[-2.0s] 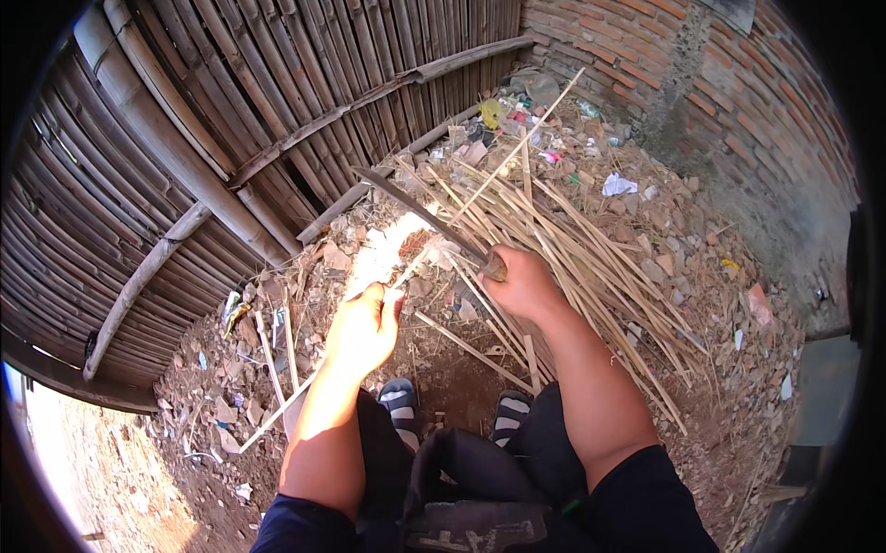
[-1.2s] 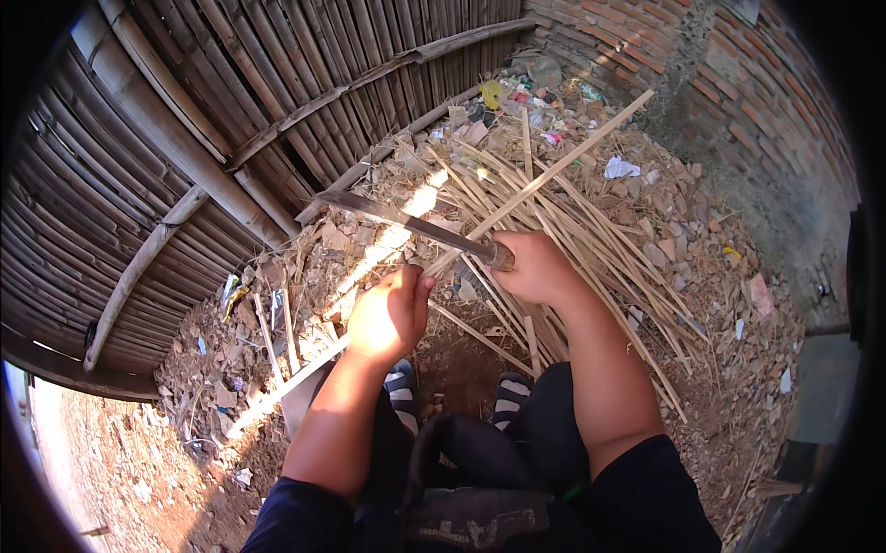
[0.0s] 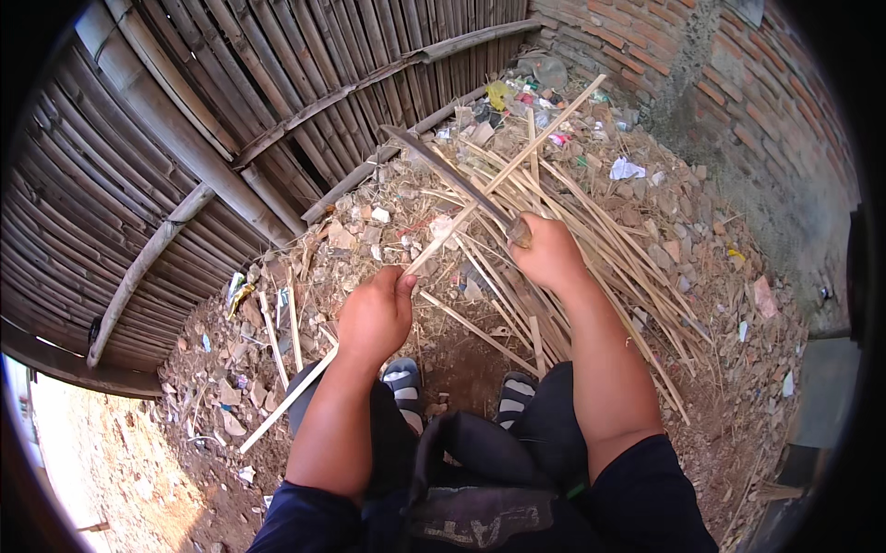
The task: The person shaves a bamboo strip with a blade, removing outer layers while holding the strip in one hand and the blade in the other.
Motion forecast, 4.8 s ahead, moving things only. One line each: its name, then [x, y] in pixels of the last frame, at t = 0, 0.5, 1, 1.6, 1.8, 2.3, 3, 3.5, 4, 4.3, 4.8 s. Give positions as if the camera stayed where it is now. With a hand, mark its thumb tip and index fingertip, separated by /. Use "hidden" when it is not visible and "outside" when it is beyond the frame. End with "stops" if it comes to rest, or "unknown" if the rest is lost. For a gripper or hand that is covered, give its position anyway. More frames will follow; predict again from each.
long thin bamboo strip: [428, 253] [436, 257] [436, 255] [440, 253] [441, 251] [442, 247] [442, 249] [438, 241] [440, 246] [443, 257] [451, 257]
machete with wooden handle: [464, 185] [422, 226] [432, 214] [442, 207] [446, 201] [468, 194] [461, 192] [524, 160] [538, 156] [564, 171] [588, 187]
left hand: [414, 278]/[403, 280] [417, 280]/[406, 279] [417, 281]/[407, 276] [415, 283]/[404, 279] [414, 281]/[404, 277] [416, 277]/[405, 272] [403, 285]/[396, 281] [395, 284]/[381, 288] [395, 288]/[383, 281] [401, 292]/[389, 281] outside/[507, 453]
right hand: [515, 245]/[515, 231] [495, 265]/[497, 246] [492, 260]/[493, 246] [508, 261]/[511, 248] [508, 255]/[510, 240] [519, 251]/[526, 241] [512, 249]/[521, 235] [542, 226]/[546, 214] [518, 224]/[525, 227] [521, 215]/[522, 214] [539, 208]/[542, 206]

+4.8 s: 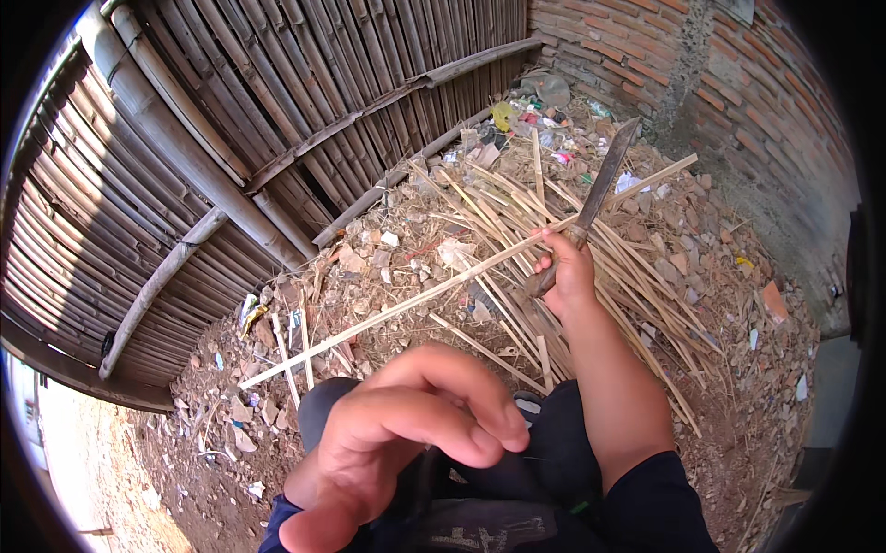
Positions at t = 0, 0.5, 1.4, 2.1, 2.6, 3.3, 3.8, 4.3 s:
long thin bamboo strip: [460, 279] [465, 282] [479, 273] [492, 265] [500, 260] [493, 263] [446, 239] [447, 277]
machete with wooden handle: [591, 207] [590, 206] [588, 203] [590, 203] [586, 208] [596, 206] [478, 205] [435, 254]
left hand: [267, 532]/[479, 454] outside unknown
right hand: [544, 229]/[548, 228] [545, 231]/[550, 229] [541, 231]/[547, 230] [544, 229]/[551, 227] [539, 233]/[546, 233] [542, 232]/[547, 230] [519, 262]/[533, 247] [501, 289]/[513, 273]

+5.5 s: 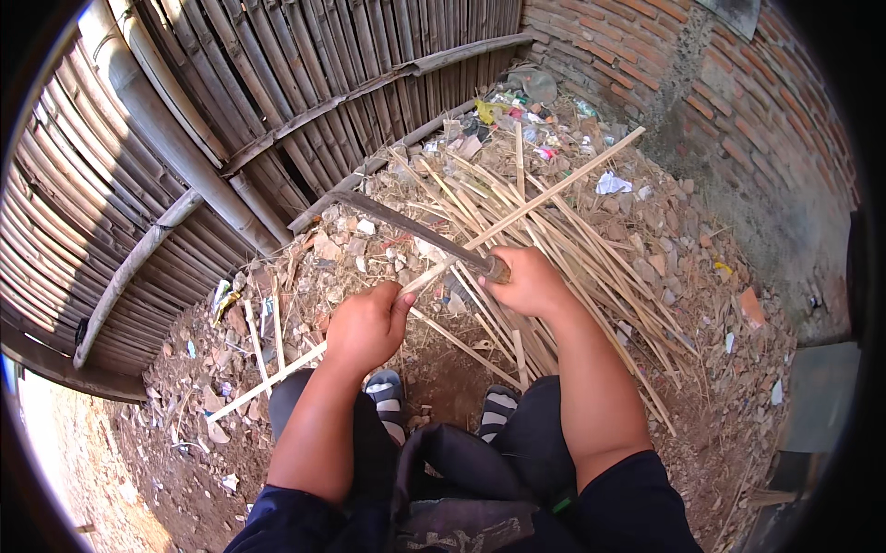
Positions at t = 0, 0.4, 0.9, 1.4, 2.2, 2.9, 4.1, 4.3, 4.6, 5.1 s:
machete with wooden handle: [428, 236] [414, 245] [412, 254] [431, 234] [405, 256] [408, 252] [423, 244] [431, 224] [441, 223] [409, 253]

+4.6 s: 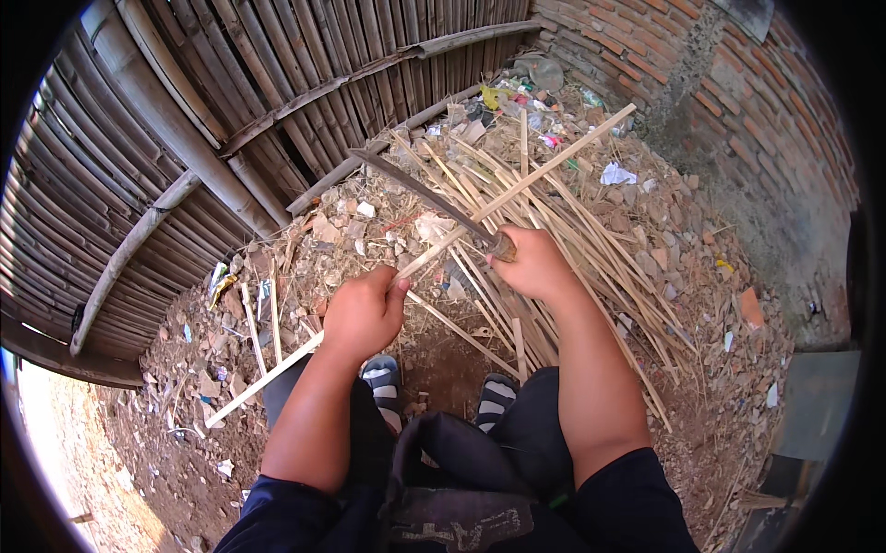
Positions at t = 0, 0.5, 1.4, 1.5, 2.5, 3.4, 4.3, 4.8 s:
machete with wooden handle: [444, 206] [411, 236] [459, 192] [459, 193] [415, 225] [429, 221] [433, 210] [437, 205]
right hand: [491, 259]/[496, 249] [476, 271]/[481, 259] [497, 260]/[500, 247] [500, 255]/[504, 243] [483, 267]/[484, 250] [489, 263]/[497, 247] stops

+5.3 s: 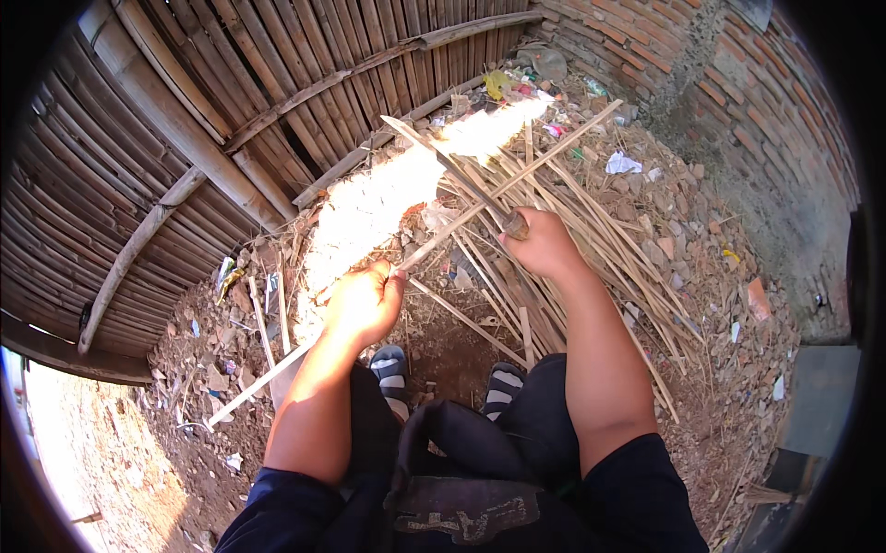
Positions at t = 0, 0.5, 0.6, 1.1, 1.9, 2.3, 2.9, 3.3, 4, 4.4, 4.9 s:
machete with wooden handle: [465, 181] [408, 223] [435, 199] [425, 203] [420, 212] [426, 218] [441, 204] [414, 212] [423, 210] [424, 215] [428, 200]
right hand: [498, 240]/[505, 231] [478, 257]/[482, 241] [482, 254]/[486, 238] [480, 253]/[485, 239] [485, 251]/[491, 234] [486, 259]/[495, 248] [486, 259]/[495, 246] [484, 248]/[487, 238] [497, 249]/[498, 235] [493, 253]/[495, 237] [500, 248]/[500, 233]

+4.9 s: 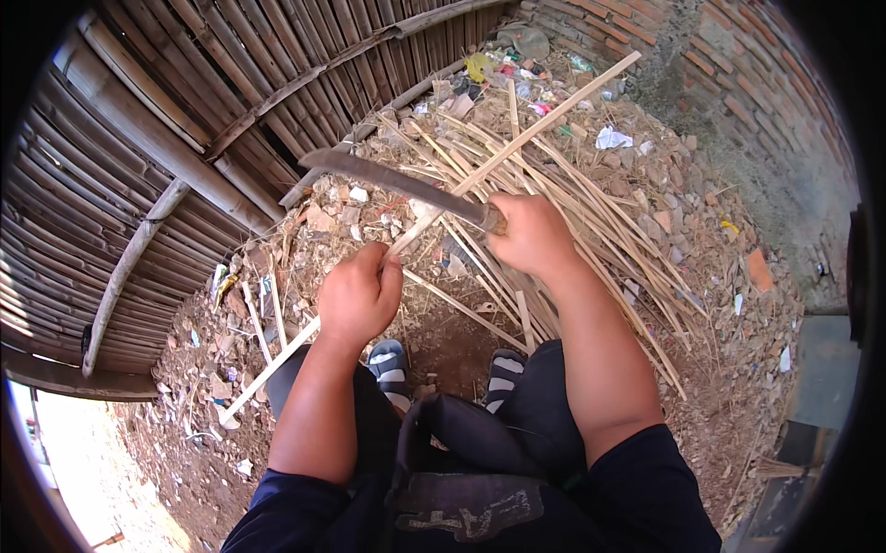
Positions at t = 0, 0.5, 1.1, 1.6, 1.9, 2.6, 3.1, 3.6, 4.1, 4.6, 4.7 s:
long thin bamboo strip: [419, 227] [421, 236] [418, 242] [415, 239] [416, 240] [410, 244] [408, 240] [402, 246] [402, 238] [410, 241] [408, 244]
machete with wooden handle: [417, 188] [398, 228] [404, 219] [437, 175] [396, 239] [404, 214] [445, 175] [439, 179] [414, 195] [416, 208] [467, 168]
left hand: [393, 261]/[384, 264] [394, 263]/[386, 267] [391, 267]/[383, 275] [397, 261]/[382, 276] [394, 260]/[381, 276] [390, 262]/[377, 280] [394, 259]/[380, 275] [388, 263]/[375, 275] [382, 262]/[370, 276] [387, 263]/[378, 274] [389, 261]/[379, 270]
right hand: [495, 233]/[494, 217] [485, 243]/[489, 235] [484, 242]/[487, 224] [486, 225]/[494, 215] [474, 258]/[473, 241] [475, 247]/[481, 237] [490, 234]/[497, 227] [492, 229]/[495, 220] [481, 232]/[481, 223] [481, 236]/[485, 224] [493, 225]/[497, 215]

